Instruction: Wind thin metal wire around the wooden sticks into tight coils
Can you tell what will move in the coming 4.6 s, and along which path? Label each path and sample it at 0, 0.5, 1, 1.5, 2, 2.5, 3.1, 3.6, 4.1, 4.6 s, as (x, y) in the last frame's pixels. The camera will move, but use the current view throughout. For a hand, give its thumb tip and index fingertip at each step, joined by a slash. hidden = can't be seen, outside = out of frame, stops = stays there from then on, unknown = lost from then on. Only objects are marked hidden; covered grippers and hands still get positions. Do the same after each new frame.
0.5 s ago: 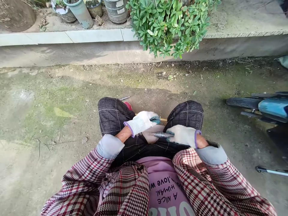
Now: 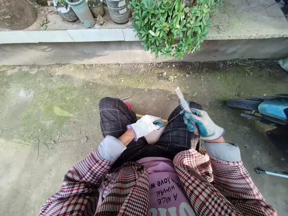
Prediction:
wooden stick with thick wire coil: (185, 106) (162, 131) (176, 111) (163, 130) (175, 113) (175, 112) (175, 112) (180, 108) (183, 107) (186, 107)
slender wooden stick with wire: (125, 98) (125, 98) (125, 98) (125, 98) (127, 99) (131, 102) hidden hidden hidden hidden
left hand: (159, 126)/(160, 128) (156, 121)/(155, 123) (160, 125)/(162, 127) (157, 125)/(155, 127) (159, 122)/(163, 123) (156, 118)/(156, 120) (160, 121)/(164, 121) (162, 126)/(165, 121) (164, 123)/(165, 122) (165, 125)/(167, 127)
right hand: (183, 114)/(182, 116) (169, 136)/(173, 137) (176, 120)/(177, 121) (172, 135)/(173, 136) (175, 122)/(175, 122) unknown

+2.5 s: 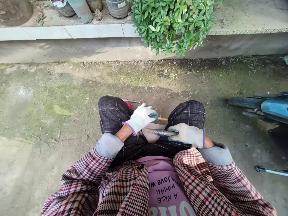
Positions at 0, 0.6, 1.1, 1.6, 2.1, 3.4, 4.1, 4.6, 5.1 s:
wooden stick with thick wire coil: (175, 111) (176, 111) (181, 107) (184, 106) (187, 106) (179, 113) (192, 109) (192, 108) (202, 108)
left hand: (156, 117)/(156, 119) (160, 120)/(164, 120) (162, 125)/(165, 120) (165, 123)/(165, 121) (165, 125)/(167, 126) (152, 105)/(157, 103) (162, 112)/(161, 110) (163, 119)/(162, 117) (163, 118)/(165, 120)

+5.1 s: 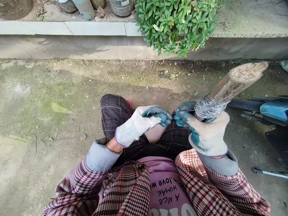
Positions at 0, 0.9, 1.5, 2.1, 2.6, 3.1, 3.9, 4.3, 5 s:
wooden stick with thick wire coil: (209, 108) (214, 110) (214, 114) (209, 122) (206, 126) (206, 120) (205, 110) (208, 114) (204, 119)
left hand: (168, 118)/(170, 120) (167, 118)/(165, 116) (162, 114)/(162, 113) (165, 117)/(163, 115) (165, 118)/(163, 117) (168, 128)/(169, 125) (169, 129)/(168, 128) (165, 124)/(163, 123) (162, 120)/(164, 119)
right hand: (179, 111)/(183, 113) (178, 115)/(184, 117) (179, 117)/(184, 118) (177, 118)/(180, 120) (174, 120)/(179, 125) unknown

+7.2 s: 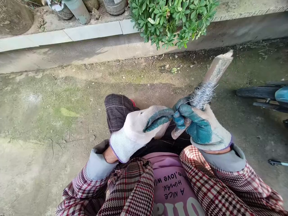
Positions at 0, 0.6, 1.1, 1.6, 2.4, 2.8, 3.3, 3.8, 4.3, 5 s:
wooden stick with thick wire coil: (202, 95) (199, 96) (195, 95) (196, 96) (201, 98) (204, 100) (196, 106) (166, 140) (203, 97) (206, 95)
left hand: (171, 125)/(171, 116) (165, 123)/(170, 115) (158, 120)/(170, 119) (164, 115)/(162, 117) (157, 113)/(159, 113) (166, 119)/(165, 118) (162, 122)/(157, 123) unknown

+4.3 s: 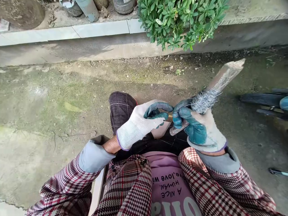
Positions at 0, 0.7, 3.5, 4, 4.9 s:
wooden stick with thick wire coil: (205, 100) (208, 99) (182, 112) (172, 98) (169, 128)
left hand: (167, 118)/(169, 109) (171, 116)/(169, 114) (175, 124)/(173, 115) (168, 94)/(165, 98) (162, 116)/(160, 115)
right hand: (177, 109)/(178, 112) (180, 107)/(182, 111) (176, 120)/(180, 121) (182, 110)/(181, 102) (180, 132)/(182, 137)

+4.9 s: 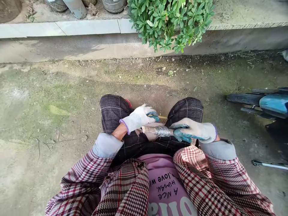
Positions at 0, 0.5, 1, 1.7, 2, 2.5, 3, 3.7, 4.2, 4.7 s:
wooden stick with thick wire coil: (163, 131) (168, 109) (168, 119) (172, 106) (175, 111) (163, 121) (173, 107) (161, 125) (167, 106) (161, 121)
slender wooden stick with wire: hidden hidden hidden hidden hidden hidden (140, 101) (139, 103) (137, 101) (149, 94)
left hand: (156, 119)/(154, 118) (158, 120)/(157, 123) (158, 118)/(159, 118) (156, 117)/(159, 118) (157, 117)/(158, 119) (154, 116)/(154, 118) (158, 117)/(161, 117) (153, 120)/(153, 121) (152, 113)/(156, 112) (153, 110)/(158, 110)
right hand: (174, 135)/(176, 139) (176, 115)/(177, 118) (176, 123)/(177, 130) (178, 113)/(179, 116) (181, 119)/(182, 126) (173, 125)/(173, 127) (178, 114)/(178, 121) (171, 129)/(172, 131) (175, 115)/(175, 113) (172, 127)/(172, 131)

